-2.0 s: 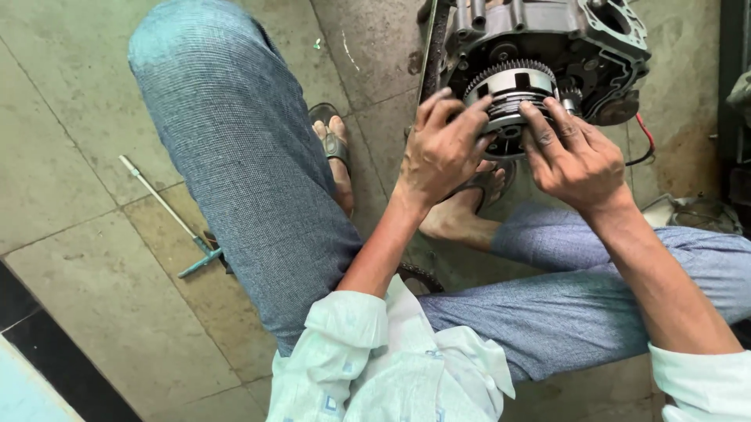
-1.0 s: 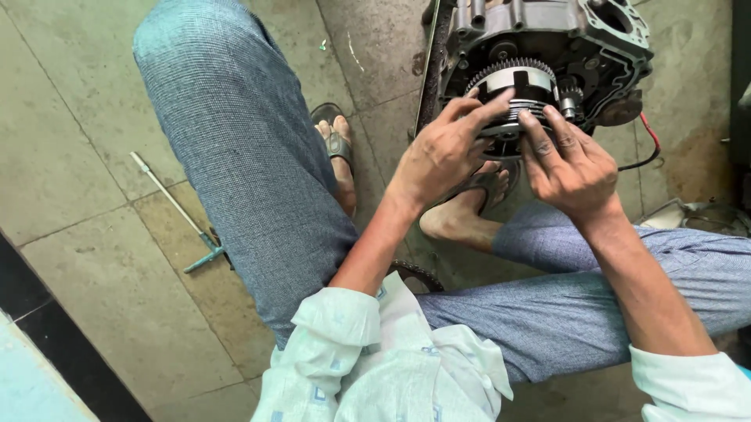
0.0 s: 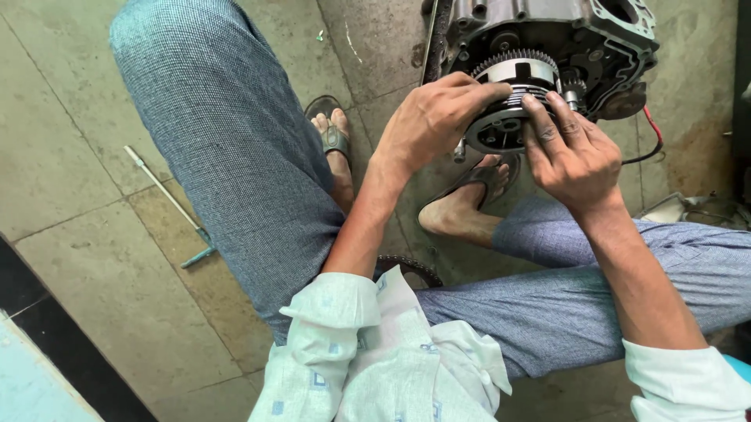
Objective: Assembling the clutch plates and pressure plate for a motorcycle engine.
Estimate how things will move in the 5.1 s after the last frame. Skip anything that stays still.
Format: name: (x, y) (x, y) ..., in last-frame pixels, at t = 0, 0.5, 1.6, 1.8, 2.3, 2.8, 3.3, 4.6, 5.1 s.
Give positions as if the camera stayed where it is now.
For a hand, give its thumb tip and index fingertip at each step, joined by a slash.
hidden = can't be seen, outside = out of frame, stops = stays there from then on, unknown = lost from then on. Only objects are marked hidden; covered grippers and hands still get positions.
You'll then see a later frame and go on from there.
round silver clutch pressure plate: (502, 129) (504, 128) (499, 124) (498, 125) (498, 125) (502, 129) (509, 130) (525, 121) (527, 118)
left hand: (480, 109)/(501, 81) (477, 115)/(511, 80) (511, 79)/(553, 66) (512, 77)/(544, 68) (508, 75)/(543, 71) (491, 91)/(509, 63) (497, 125)/(498, 88) (503, 158)/(508, 119) (513, 148)/(505, 115)
right hand: (535, 125)/(532, 124) (530, 126)/(529, 124) (528, 127)/(525, 119) (527, 124)/(524, 117) (527, 123)/(527, 118) (526, 123)/(527, 117) (535, 127)/(534, 121) (537, 139)/(552, 129) (544, 126)/(552, 112)

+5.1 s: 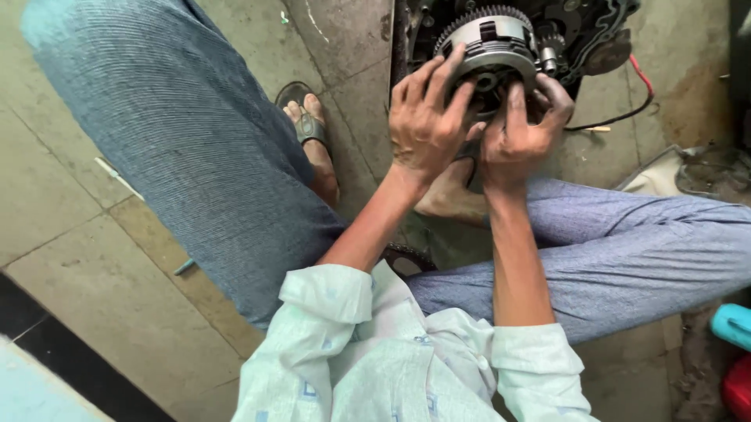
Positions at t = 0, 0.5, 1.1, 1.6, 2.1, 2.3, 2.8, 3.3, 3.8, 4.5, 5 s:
round silver clutch pressure plate: (489, 82) (483, 77) (476, 80) (466, 76) (471, 70) (475, 71) (473, 75) (468, 76) (474, 72) (473, 70) (475, 66)
silver slotted clutch basket with gear: (486, 35) (480, 30) (470, 34) (469, 33) (472, 27) (477, 29) (472, 32) (464, 30) (470, 30) stops
left hand: (479, 116)/(466, 81) (476, 111)/(466, 71) (474, 91)/(474, 40) (429, 73)/(438, 37) (449, 66)/(467, 21) (447, 65)/(463, 22) (445, 75)/(456, 32) (449, 86)/(449, 37) (445, 68)/(443, 44) (444, 72)/(440, 50) (443, 73)/(433, 65)
right hand: (507, 88)/(513, 73) (507, 86)/(515, 75) (504, 94)/(513, 88) (494, 80)/(510, 44) (501, 77)/(518, 50) (505, 69)/(523, 45) (488, 69)/(505, 34) (493, 56)/(482, 27) (506, 73)/(523, 60) (501, 70)/(513, 34) (500, 63)/(493, 28)

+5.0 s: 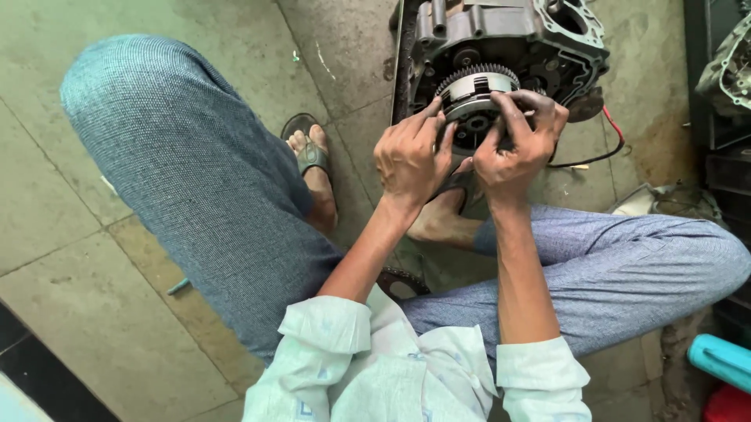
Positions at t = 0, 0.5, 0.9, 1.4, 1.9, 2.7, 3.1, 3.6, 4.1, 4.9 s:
left hand: (448, 127)/(439, 119) (463, 159)/(475, 93) (466, 159)/(469, 94) (465, 146)/(471, 90) (462, 140)/(474, 90) (448, 134)/(444, 116) (449, 138)/(444, 119) (441, 139)/(430, 130) (449, 133)/(436, 125) (461, 120)/(437, 77)
right hand: (502, 123)/(497, 94) (503, 123)/(513, 98) (505, 122)/(505, 92) (497, 120)/(497, 87) (496, 123)/(491, 84) (506, 135)/(519, 128) (493, 145)/(508, 142) (491, 152)/(498, 152) (500, 146)/(507, 150) (513, 132)/(522, 140)

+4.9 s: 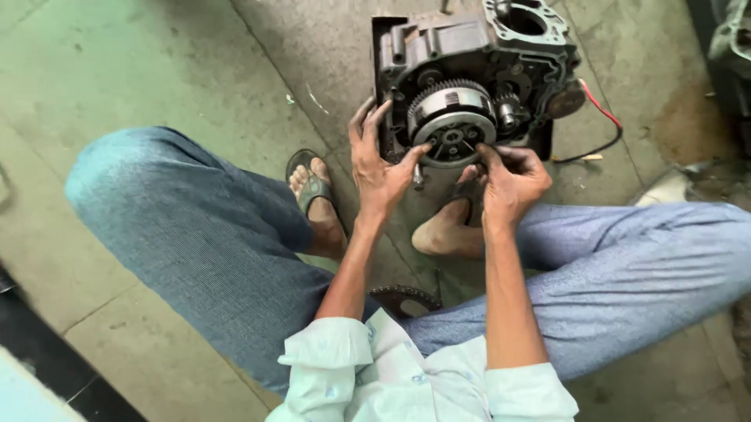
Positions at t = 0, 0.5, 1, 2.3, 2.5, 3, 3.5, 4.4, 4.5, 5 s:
round silver clutch pressure plate: (453, 138) (456, 133) (456, 136) (452, 127) (452, 124) (447, 128) (434, 132) (454, 159) (457, 150) (472, 118)
left hand: (425, 139)/(393, 104) (428, 140)/(417, 125) (434, 141)/(385, 81) (409, 106)/(382, 78) (427, 115)/(412, 94) (436, 136)/(420, 114) (439, 135)/(428, 117) (439, 167)/(438, 133) (443, 157)/(438, 128) (441, 127)/(435, 102)
right hand: (487, 142)/(497, 149) (489, 131)/(503, 136) (506, 146)/(540, 146) (438, 161)/(477, 110) (450, 148)/(484, 99) (465, 154)/(484, 103) (467, 148)/(482, 101) (451, 187)/(511, 142) (485, 166)/(509, 141) (499, 123)/(515, 113)

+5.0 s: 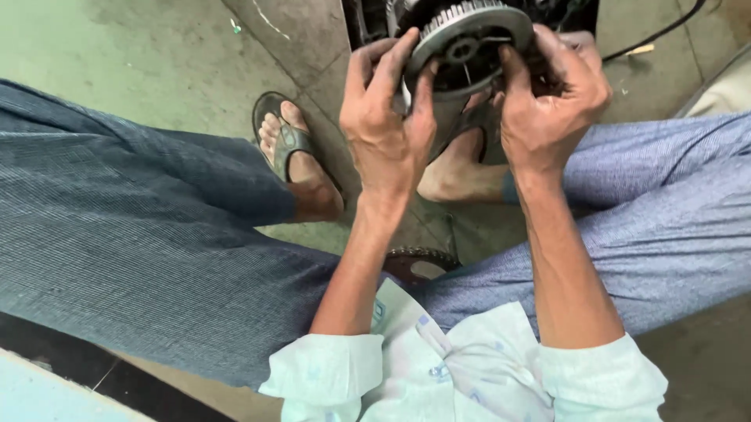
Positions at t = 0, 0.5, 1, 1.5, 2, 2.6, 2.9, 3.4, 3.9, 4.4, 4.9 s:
round silver clutch pressure plate: (467, 49) (470, 78) (212, 83) (262, 97) (158, 28) stops
black tabbed clutch friction ring: (433, 84) (433, 84) (433, 84) (433, 84) (433, 84) (433, 84) (430, 105) (415, 94) (405, 105) outside (135, 17)
left hand: (424, 70)/(409, 33) (425, 66)/(408, 40) (196, 107)/(186, 115) (247, 97)/(239, 105) (335, 34)/(319, 13) (375, 115)/(365, 67) (379, 90)/(364, 46) (374, 91)/(360, 57) (358, 86)/(337, 51) outside (129, 5)/(68, 6)
right hand: (506, 51)/(528, 32) (508, 63)/(529, 46) (414, 104)/(435, 79) (417, 84)/(424, 67) (434, 80)/(444, 64) (471, 91)/(491, 74) (453, 80)/(471, 75) (430, 91)/(436, 94) (427, 108)/(434, 101) (444, 70)/(460, 74) (436, 30)/(452, 43)

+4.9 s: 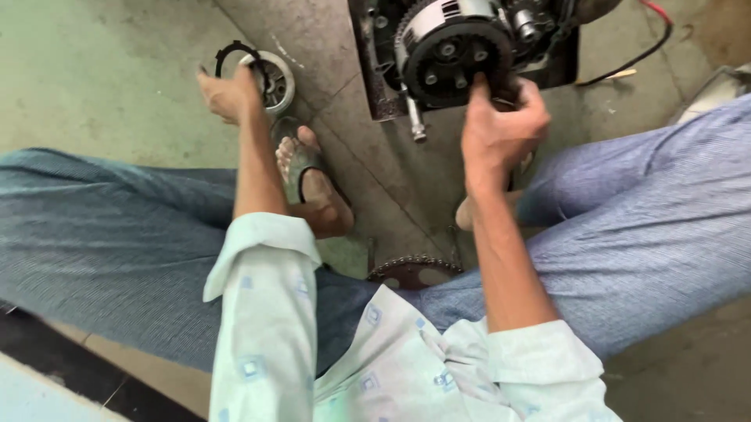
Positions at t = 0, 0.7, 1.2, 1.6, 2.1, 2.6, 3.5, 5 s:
black tabbed clutch friction ring: (241, 70) (299, 69) stops
dark thin steel clutch ring: (458, 59) (464, 39) (465, 59) (480, 77) (437, 210) (380, 174) (380, 174) hidden
black tabbed clutch friction ring: hidden hidden (468, 40) (469, 47) (408, 191) (350, 167) hidden hidden
left hand: (238, 62)/(196, 64) (428, 47)/(428, 1) (435, 48)/outside (438, 71)/(425, 8) (377, 184)/(366, 167) (290, 153)/(289, 147) (412, 50)/(402, 29) (415, 104)/(374, 43)
right hand: (480, 74)/(492, 83) (490, 65)/(504, 62) (500, 69)/(515, 65) (498, 75)/(506, 67) (436, 192)/(449, 189) (410, 186)/(428, 180) (473, 64)/(479, 58) (467, 106)/(470, 80)

